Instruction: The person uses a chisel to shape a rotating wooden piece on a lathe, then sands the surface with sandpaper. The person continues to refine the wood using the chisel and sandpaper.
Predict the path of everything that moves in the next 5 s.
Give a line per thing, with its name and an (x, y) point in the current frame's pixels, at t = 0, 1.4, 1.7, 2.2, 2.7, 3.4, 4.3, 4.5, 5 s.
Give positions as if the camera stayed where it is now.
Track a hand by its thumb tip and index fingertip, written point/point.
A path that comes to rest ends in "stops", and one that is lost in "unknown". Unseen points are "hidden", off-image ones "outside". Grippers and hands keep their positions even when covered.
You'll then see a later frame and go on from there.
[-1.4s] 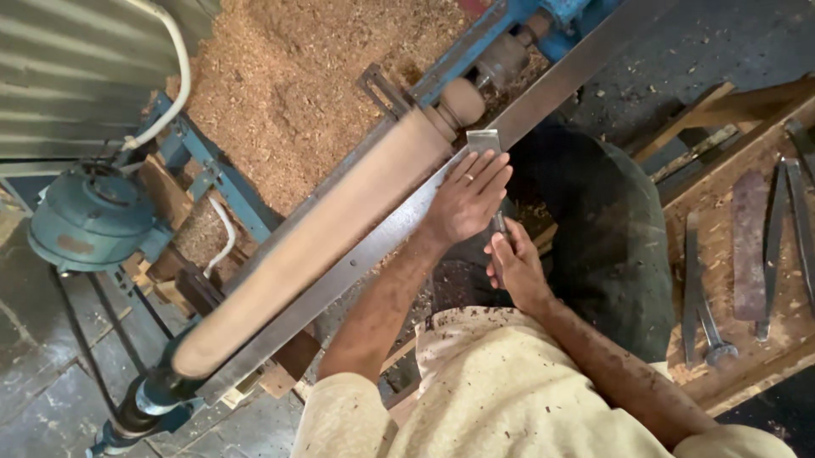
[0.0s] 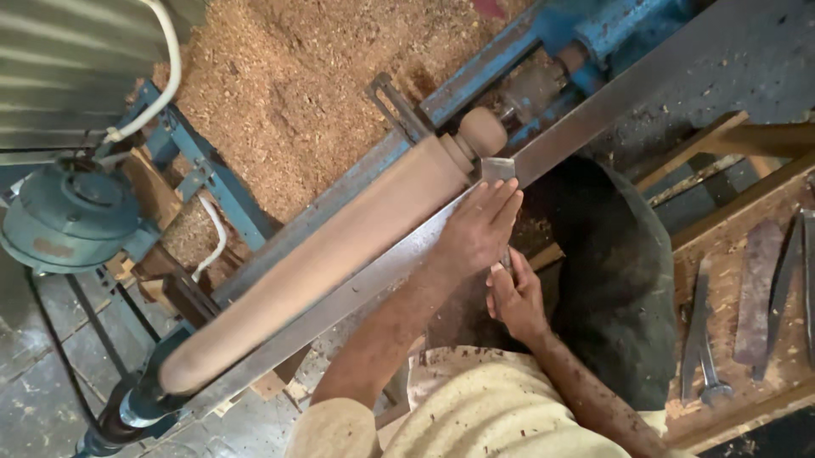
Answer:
wide chisel with wooden handle: (503, 242) (537, 271) (551, 256) (575, 210) (582, 200) (639, 303) (725, 387) (737, 361) (737, 361)
narrow steel chisel: (809, 286) (809, 286) (809, 286) (809, 286) (809, 286) (809, 286) (809, 286) (809, 286) (783, 306)
left hand: (507, 228)/(516, 198) (511, 232)/(523, 204) (512, 232)/(532, 204) (519, 228)/(544, 194) (523, 226)/(546, 191) (547, 308)/(555, 271) (503, 345)/(504, 316) (501, 344)/(503, 316) (506, 338)/(505, 310)
right hand: (496, 270)/(494, 248) (546, 264)/(535, 244) (574, 252)/(559, 232) (607, 208)/(590, 196) (611, 196)/(602, 177) (612, 272)/(632, 249) (721, 328)/(735, 323) (710, 348)/(703, 341) (744, 318)/(763, 319)

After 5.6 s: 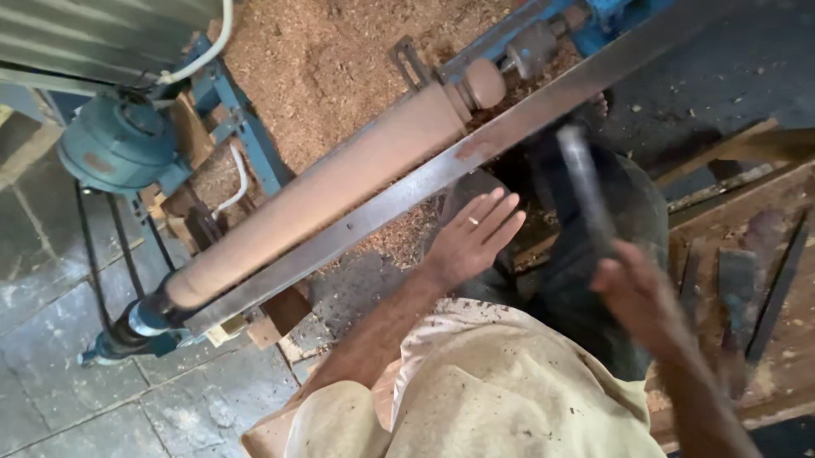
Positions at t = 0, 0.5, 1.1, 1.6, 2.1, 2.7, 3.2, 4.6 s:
narrow steel chisel: (590, 204) (489, 180) (479, 166) (483, 174) (478, 170) (476, 173) (496, 167) (505, 171)
left hand: (498, 237)/(517, 214) (491, 195)/(503, 169) (489, 191)/(498, 165) (491, 194)/(505, 168) (497, 189)/(508, 162) (496, 188)/(507, 160) (497, 192)/(514, 160) (504, 190)/(511, 164)
right hand: (622, 266)/(608, 264) (505, 251)/(514, 222) (498, 252)/(507, 221) (492, 246)/(491, 232) (491, 233)/(503, 206) (504, 231)/(509, 205) (531, 225)/(528, 199) (553, 218)/(542, 191)

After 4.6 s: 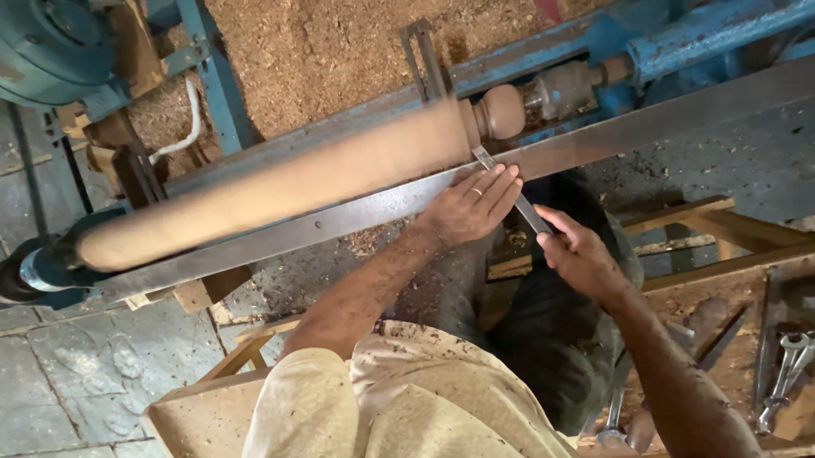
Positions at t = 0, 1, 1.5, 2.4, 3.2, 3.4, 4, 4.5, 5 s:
narrow steel chisel: (523, 206) (515, 231) (509, 228) (507, 228) (526, 238) (640, 277) (631, 317) stops
reddish sandpaper strip: (704, 321) (704, 321) (704, 321) (704, 321) (704, 321) (704, 321) (704, 321) (743, 323) (512, 122)
left hand: (499, 204)/(513, 179) (487, 222)/(507, 199) (495, 205)/(507, 187) (495, 197)/(503, 182) (488, 212)/(497, 201) (468, 241)/(474, 228) (470, 263)/(477, 251) (527, 271)/(541, 243) (480, 71)/(488, 40)
right hand: (540, 241)/(534, 210) (527, 279)/(520, 279) (525, 292)/(529, 254) (523, 290)/(527, 254) (548, 292)/(552, 267) (616, 334)/(631, 324) (653, 321)/(656, 318) (642, 272)/(653, 261) (495, 100)/(499, 112)

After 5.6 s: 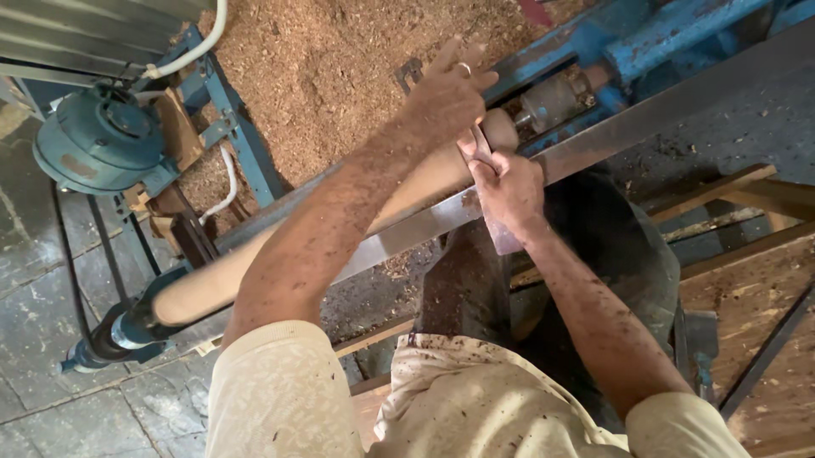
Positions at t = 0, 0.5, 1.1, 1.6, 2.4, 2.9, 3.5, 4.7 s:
reddish sandpaper strip: (490, 188) (487, 188) (490, 184) (488, 177) (492, 197) (489, 197) (488, 185) (468, 165)
left hand: (463, 144)/(467, 119) (464, 152)/(471, 124) (468, 144)/(469, 116) (473, 117)/(474, 116) (451, 144)/(454, 144) (450, 144)/(454, 144) (480, 112)/(482, 102) (469, 134)/(471, 97)
right hand: (472, 161)/(487, 170) (475, 160)/(488, 172) (479, 159)/(490, 170) (482, 153)/(492, 161) (484, 171)/(475, 149) (483, 169)/(475, 149) (486, 145)/(497, 157) (473, 192)/(483, 149)

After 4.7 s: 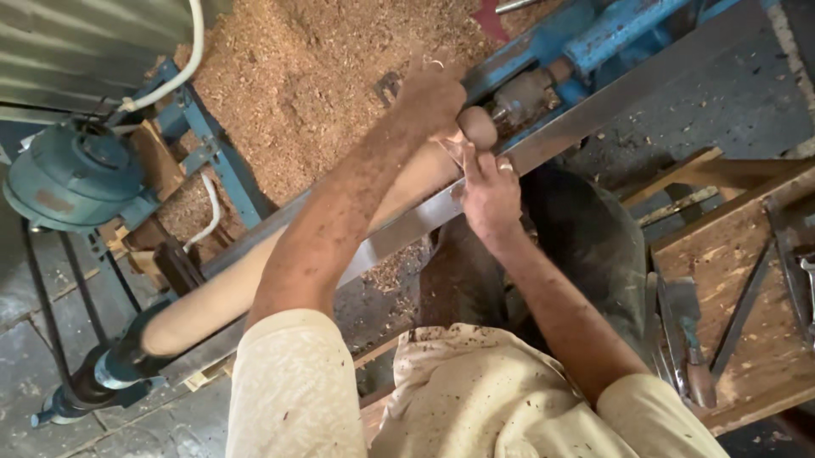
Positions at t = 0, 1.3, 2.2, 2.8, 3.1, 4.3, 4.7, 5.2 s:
reddish sandpaper strip: (458, 155) (475, 162) (486, 161) (482, 130) (475, 136) (468, 132) (470, 129) (483, 131)
left hand: (455, 130)/(453, 96) (461, 116)/(462, 102) (458, 127)/(462, 99) (484, 88)/(465, 92) (476, 127)/(473, 124) (459, 121)/(460, 86) (469, 103)/(461, 89) (477, 104)/(463, 114)
right hand: (464, 184)/(470, 141) (468, 150)/(482, 152) (478, 148)/(484, 153) (482, 140)/(480, 114) (481, 163)/(488, 117) (468, 165)/(476, 128) (476, 157)/(482, 119) (485, 138)/(485, 117)

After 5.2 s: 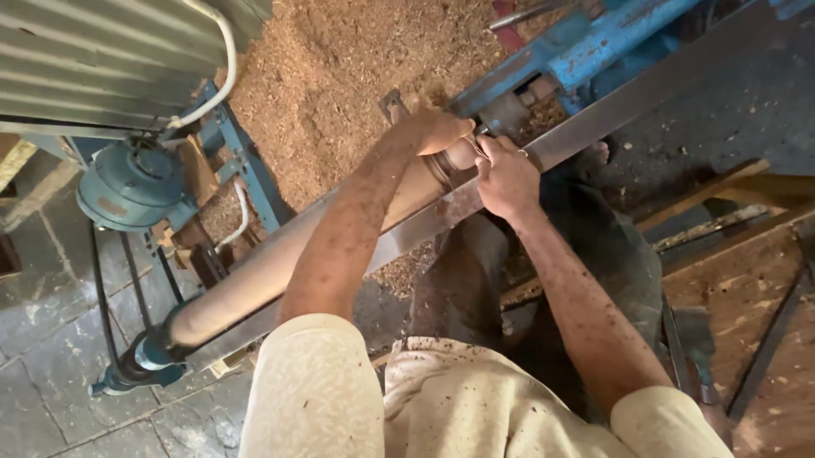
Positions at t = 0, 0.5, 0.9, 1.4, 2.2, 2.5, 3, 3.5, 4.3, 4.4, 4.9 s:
wide chisel with wooden handle: (702, 374) (702, 374) (702, 374) (702, 374) (702, 374) (702, 374) (702, 374) (702, 374) (600, 396) (576, 399) (524, 441)
narrow steel chisel: (675, 350) (675, 350) (675, 350) (675, 350) (675, 350) (675, 350) (675, 350) (675, 350) (586, 388) (568, 386) (552, 396)
reddish sandpaper strip: (479, 149) (467, 150) (467, 151) (485, 137) (473, 169) (475, 175) (494, 178) (547, 254) (625, 367) (596, 374) (540, 412)
flat dark steel chisel: hidden hidden hidden hidden hidden hidden (643, 354) (608, 369) (569, 387) (552, 385) (487, 427)
left hand: (471, 123)/(463, 131) (468, 132)/(467, 109) (459, 138)/(466, 109) (478, 104)/(463, 111) (458, 115)/(463, 118) (463, 136)/(469, 117) (467, 138)/(471, 113) (460, 254)/(476, 197) (265, 415)/(267, 411) (274, 421)/(273, 412) (293, 411)/(289, 394)
right hand: (479, 156)/(480, 136) (469, 179)/(478, 143) (463, 179)/(471, 151) (487, 145)/(486, 133) (462, 161)/(477, 165) (470, 161)/(479, 164) (484, 162)/(492, 169) (636, 255)/(660, 243) (601, 395)/(625, 389) (573, 409)/(592, 407) (524, 432)/(556, 431)

